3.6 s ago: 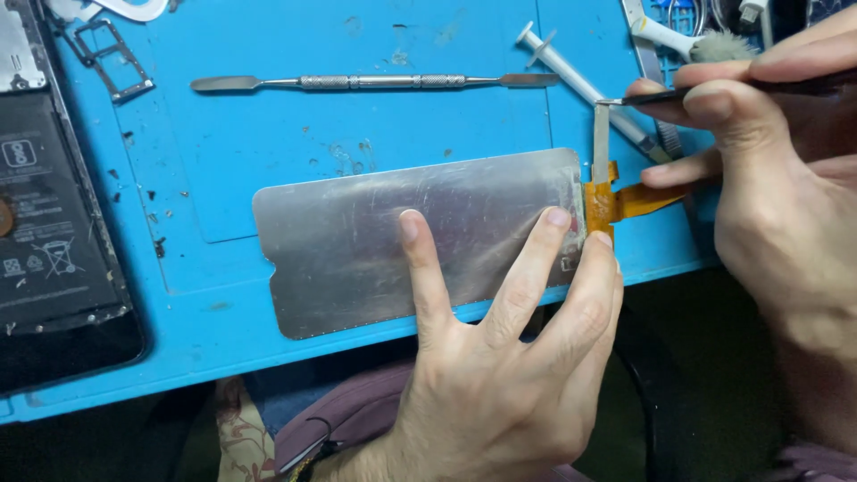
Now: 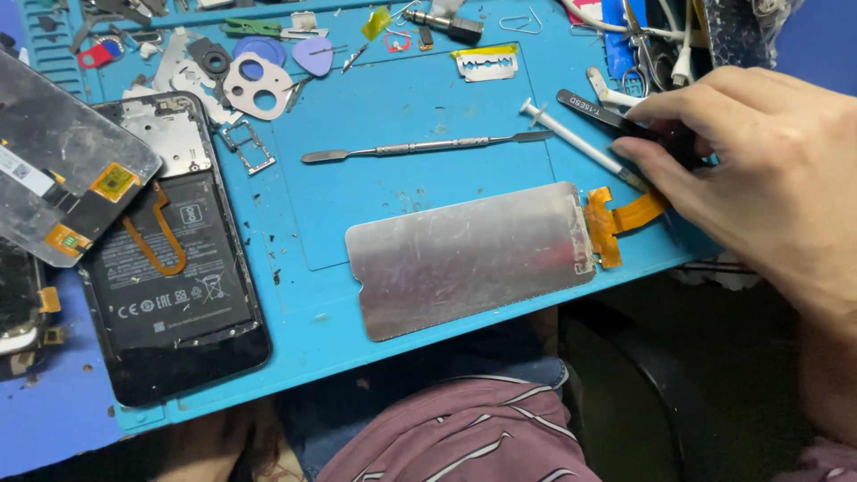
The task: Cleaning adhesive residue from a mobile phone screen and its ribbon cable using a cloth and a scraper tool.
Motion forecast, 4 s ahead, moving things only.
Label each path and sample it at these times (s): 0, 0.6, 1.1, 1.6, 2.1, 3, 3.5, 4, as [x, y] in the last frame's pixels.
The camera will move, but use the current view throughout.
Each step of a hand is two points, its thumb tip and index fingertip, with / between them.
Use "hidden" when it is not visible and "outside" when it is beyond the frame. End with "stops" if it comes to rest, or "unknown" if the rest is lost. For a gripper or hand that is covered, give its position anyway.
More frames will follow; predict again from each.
double-ended metal scraper: [428, 146] [425, 152] [579, 255] [755, 374] [740, 406] [726, 397] stops
right hand: [615, 132]/[642, 118] [523, 106]/[488, 115] [711, 143]/[640, 117] [668, 307]/[680, 330] [680, 377]/[640, 321] [627, 361]/[653, 332] [625, 358]/[646, 328] [624, 336]/[647, 331]

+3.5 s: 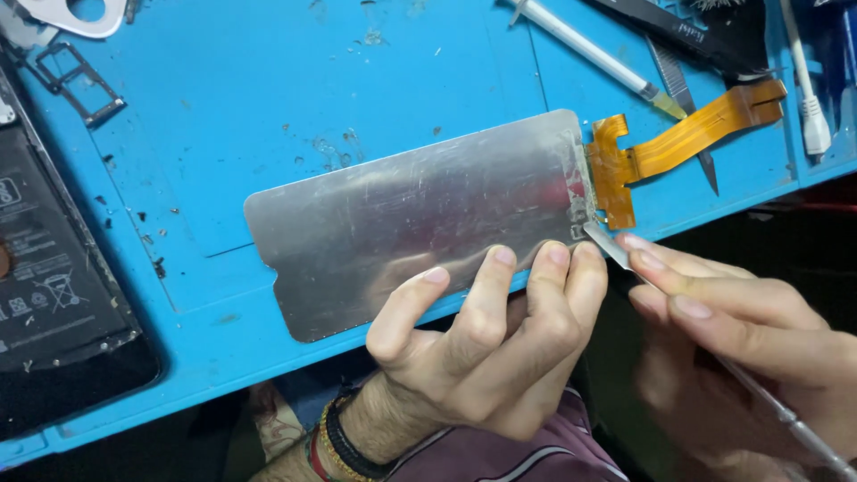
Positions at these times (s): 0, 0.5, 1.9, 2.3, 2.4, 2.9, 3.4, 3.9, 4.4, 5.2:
double-ended metal scraper: [758, 390] [764, 396] [747, 370] [753, 328] [756, 353] [747, 315] [743, 321] [742, 312] [741, 324] [730, 321]
left hand: [571, 272]/[586, 251] [575, 277]/[587, 249] [579, 274]/[586, 253] [569, 261]/[586, 250] [572, 272]/[587, 247] [565, 269]/[583, 247] [564, 277]/[585, 248] [566, 274]/[584, 251] [568, 277]/[588, 250] [564, 290]/[586, 250]
right hand: [639, 339]/[671, 306] [639, 311]/[672, 311] [623, 285]/[661, 280] [621, 196]/[672, 222] [628, 232]/[657, 248] [618, 193]/[662, 220] [613, 188]/[659, 216] [605, 185]/[654, 213] [608, 185]/[654, 214] [588, 180]/[636, 224]

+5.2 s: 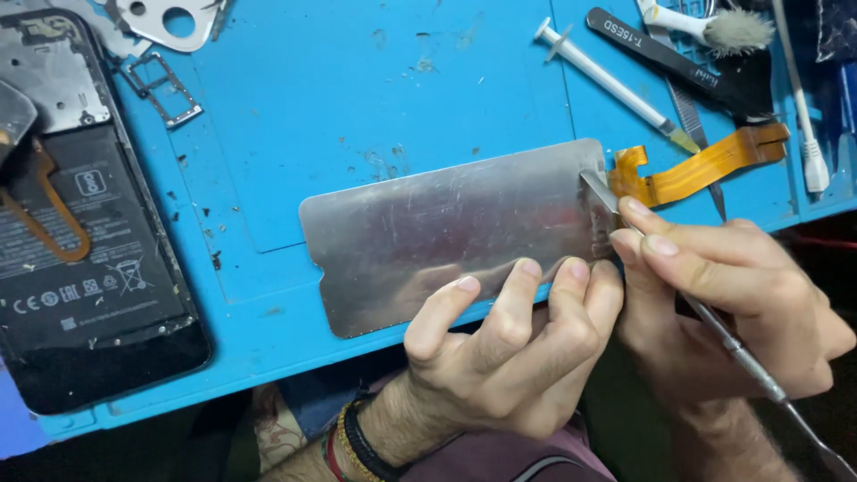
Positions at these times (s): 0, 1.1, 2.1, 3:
double-ended metal scraper: [732, 343] [747, 378] [743, 405] [792, 420]
left hand: [586, 302]/[604, 268] [605, 299]/[609, 276] [591, 328]/[590, 329] [575, 332]/[566, 350]
right hand: [606, 206]/[650, 247] [629, 274]/[667, 299] [636, 291]/[666, 330] [702, 337]/[737, 348]

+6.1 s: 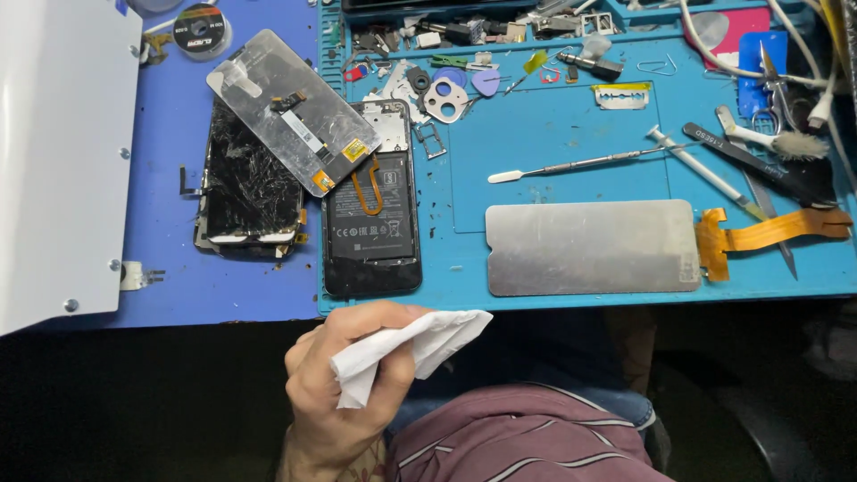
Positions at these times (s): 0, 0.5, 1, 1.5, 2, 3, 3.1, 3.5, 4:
white cloth: [408, 345] [418, 354] [399, 355] [386, 372] [326, 363] [29, 323] [21, 331] outside [26, 387]
clear spray bottle: hidden hidden hidden outside outside outside [116, 364] [211, 355] outside
left hand: [406, 341]/[409, 319] [414, 347]/[399, 324] [387, 344]/[417, 315] [373, 366]/[377, 338] [297, 334]/[299, 252] outside outside outside outside

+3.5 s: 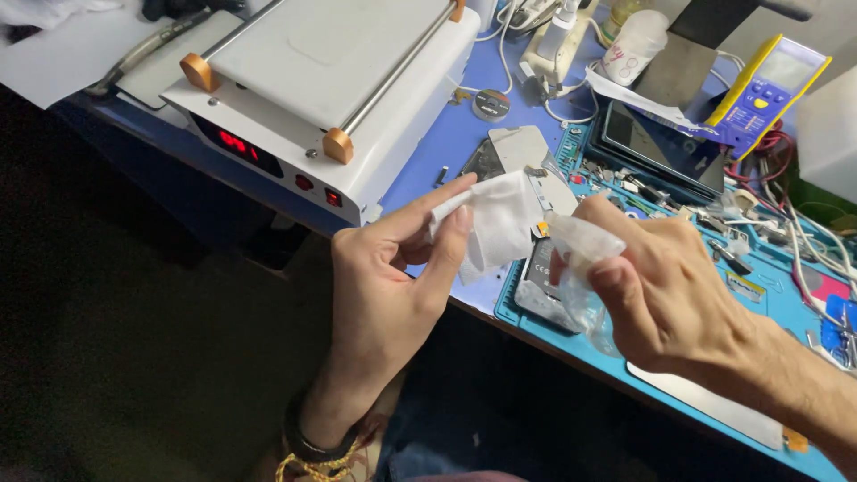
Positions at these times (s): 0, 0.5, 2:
white cloth: [493, 224] [494, 237] outside
clear spray bottle: [589, 278] [517, 5] hidden
left hand: [466, 216]/[475, 184] [474, 215]/[490, 209] [783, 447]/[783, 440]
right hand: [604, 269]/[560, 277] outside outside

